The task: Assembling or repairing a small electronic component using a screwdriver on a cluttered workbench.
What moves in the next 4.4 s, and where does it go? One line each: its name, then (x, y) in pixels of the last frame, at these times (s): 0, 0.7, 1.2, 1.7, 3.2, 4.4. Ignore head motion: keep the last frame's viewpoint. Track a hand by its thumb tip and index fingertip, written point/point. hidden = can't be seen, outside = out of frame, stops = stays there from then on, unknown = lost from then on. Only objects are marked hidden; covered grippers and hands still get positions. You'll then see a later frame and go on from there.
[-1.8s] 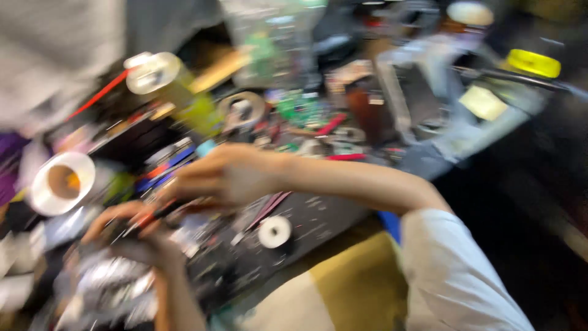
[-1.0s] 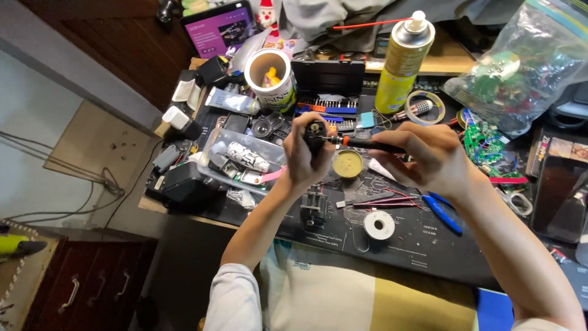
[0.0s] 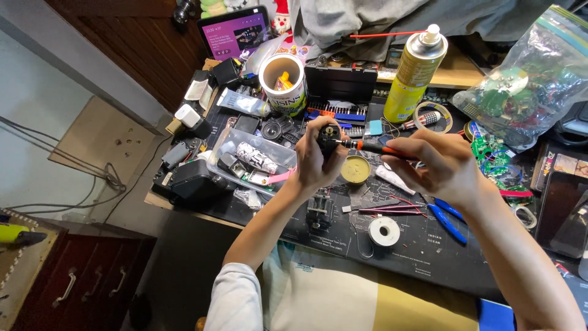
orange and black screwdriver: (379, 148) (383, 152) (382, 150) (393, 148) (391, 154) (387, 155)
left hand: (345, 140)/(338, 129) (347, 142)/(340, 129) (346, 139)/(338, 129) (345, 144)/(340, 132) (337, 157)/(343, 142) (325, 147)/(343, 135)
right hand: (387, 153)/(386, 146) (390, 156)/(386, 148) (386, 155)/(384, 146) (403, 155)/(405, 146) (398, 161)/(400, 150) (393, 154)/(391, 147)

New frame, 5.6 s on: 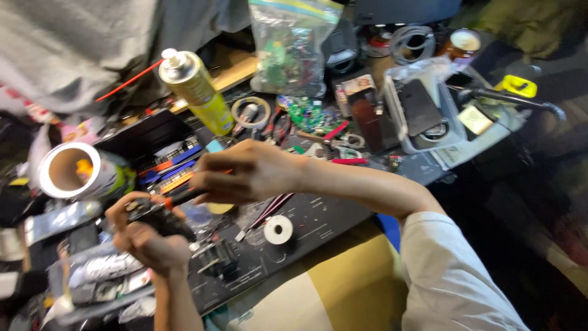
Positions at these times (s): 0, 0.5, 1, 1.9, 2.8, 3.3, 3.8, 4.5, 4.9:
black hair trimmer body: (158, 219) (164, 206) (168, 204) (167, 205) (164, 211) (163, 214) (149, 222) (176, 214) (125, 228)
orange and black screwdriver: (186, 196) (203, 193) (202, 188) (200, 186) (206, 191) (204, 192) (202, 173) (212, 139) (213, 131)
left hand: (132, 221)/(150, 199) (169, 217)/(169, 190) (186, 200)/(166, 191) (183, 202)/(167, 193) (182, 204)/(162, 198) (180, 206)/(159, 200) (137, 212)/(149, 197) (161, 193)/(160, 182) (126, 213)/(91, 203)
right hand: (197, 196)/(197, 184) (204, 192)/(197, 189) (205, 187)/(199, 186) (202, 186)/(191, 184) (207, 191)/(194, 192) (206, 192)/(202, 190) (203, 179)/(201, 171) (202, 162)/(200, 143) (206, 146)/(206, 113)

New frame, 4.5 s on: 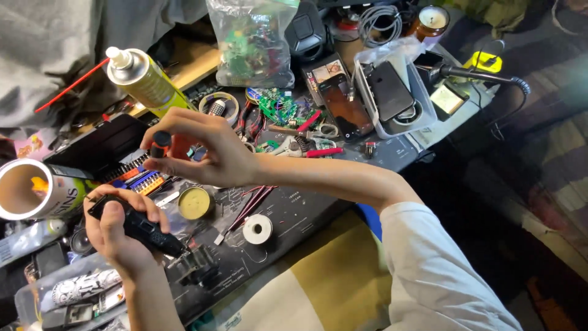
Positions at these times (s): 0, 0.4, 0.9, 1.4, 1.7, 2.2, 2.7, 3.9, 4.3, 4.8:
black hair trimmer body: (138, 225) (77, 248) outside (56, 306) (67, 290) hidden hidden hidden (100, 267) (148, 221)
orange and black screwdriver: (160, 144) (159, 135) (143, 155) (150, 165) (153, 167) (156, 165) (155, 169) (149, 178) (138, 178) (146, 156)
left hand: (116, 205)/(115, 194) (75, 233)/(33, 226) (13, 281)/outside (120, 264)/(125, 259) (121, 260)/(130, 253) (124, 262)/(130, 250) (126, 260)/(126, 250) (134, 255)/(123, 251) (120, 268)/(108, 257) (175, 219)/(156, 211)
right hand: (151, 169)/(146, 150) (154, 152)/(146, 117) (140, 159)/(136, 128) (149, 166)/(138, 141) (152, 170)/(144, 141) (156, 171)/(147, 141) (155, 174)/(144, 143) (152, 183)/(136, 154) (138, 180)/(130, 145) (150, 160)/(132, 108)

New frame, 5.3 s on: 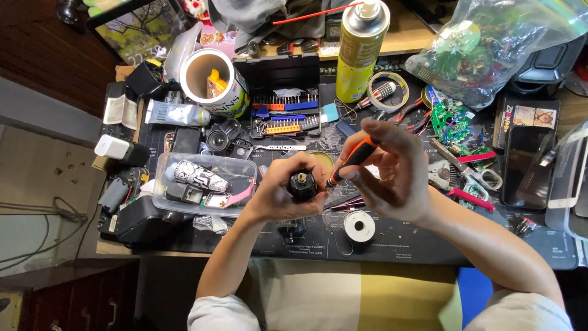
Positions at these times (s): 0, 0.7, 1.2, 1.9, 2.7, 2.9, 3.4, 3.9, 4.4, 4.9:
black hair trimmer body: (301, 185) (302, 185) (311, 190) (315, 195) (274, 180) (274, 184) (272, 184) stops
orange and black screwdriver: (355, 158) (354, 157) (386, 170) (370, 180) (339, 163) (336, 167) (331, 171) (331, 174) (328, 172) (333, 178)
left hand: (326, 197)/(318, 182) (333, 197)/(324, 183) (317, 186)/(320, 170) (319, 190)/(323, 173) (298, 172)/(278, 157) (295, 172)/(281, 161) (287, 162)/(279, 164) (289, 163)/(281, 166) (287, 161)/(271, 161) (289, 164)/(274, 165)
right hand: (349, 173)/(369, 126) (340, 172)/(350, 129) (383, 174)/(422, 154) (356, 191)/(393, 178) (327, 172)/(341, 160) (331, 169)/(333, 161) (326, 176)/(327, 167) (330, 179)/(330, 170) (330, 178)/(328, 169) (333, 180)/(332, 174)

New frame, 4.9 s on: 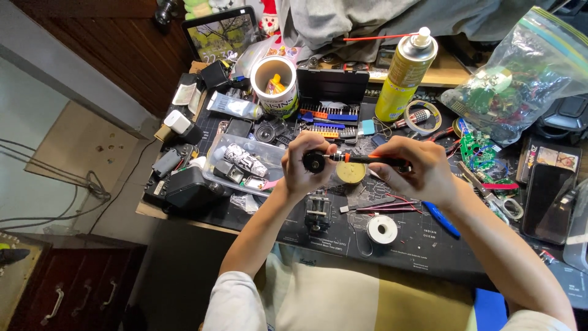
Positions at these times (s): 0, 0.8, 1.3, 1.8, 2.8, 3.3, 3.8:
black hair trimmer body: (314, 162) (314, 161) (314, 163) (315, 168) (314, 168) (307, 159) (328, 154)
orange and black screwdriver: (372, 160) (370, 159) (371, 161) (369, 165) (371, 169) (398, 167) (433, 239)
left hand: (334, 148)/(323, 144) (333, 146)/(324, 143) (334, 147)/(324, 144) (336, 151)/(329, 150) (337, 153)/(328, 152) (333, 146)/(320, 146) (323, 132)/(311, 130)
right hand: (372, 162)/(372, 157) (368, 166)/(369, 155) (371, 165)/(371, 158) (372, 168)/(371, 163) (366, 169)/(363, 162) (406, 165)/(400, 163) (434, 235)/(438, 230)

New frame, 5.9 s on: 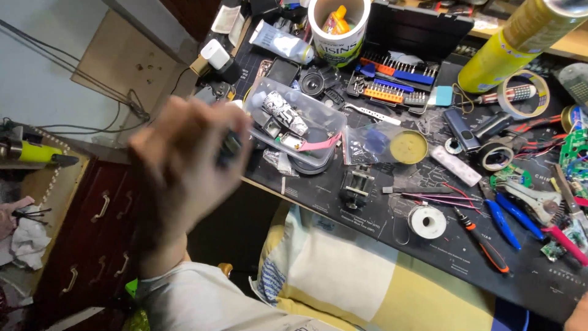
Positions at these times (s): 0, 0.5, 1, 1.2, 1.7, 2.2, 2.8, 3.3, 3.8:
black hair trimmer body: (228, 147) (237, 62) (303, 74) (331, 109) (402, 135) (395, 140) (415, 148) (412, 149) (421, 153)
roll of clear tape: (525, 95) (525, 95) (525, 95) (525, 95) (525, 95) (522, 85) (534, 87) (541, 107) (567, 114)
left hand: (241, 119)/(236, 120) (244, 58)/(246, 58) (304, 78)/(300, 71) (342, 115)/(333, 104) (402, 144)/(406, 128) (446, 159)/(424, 146) (434, 146)/(429, 127) (406, 140)/(424, 127) (410, 143)/(424, 128)

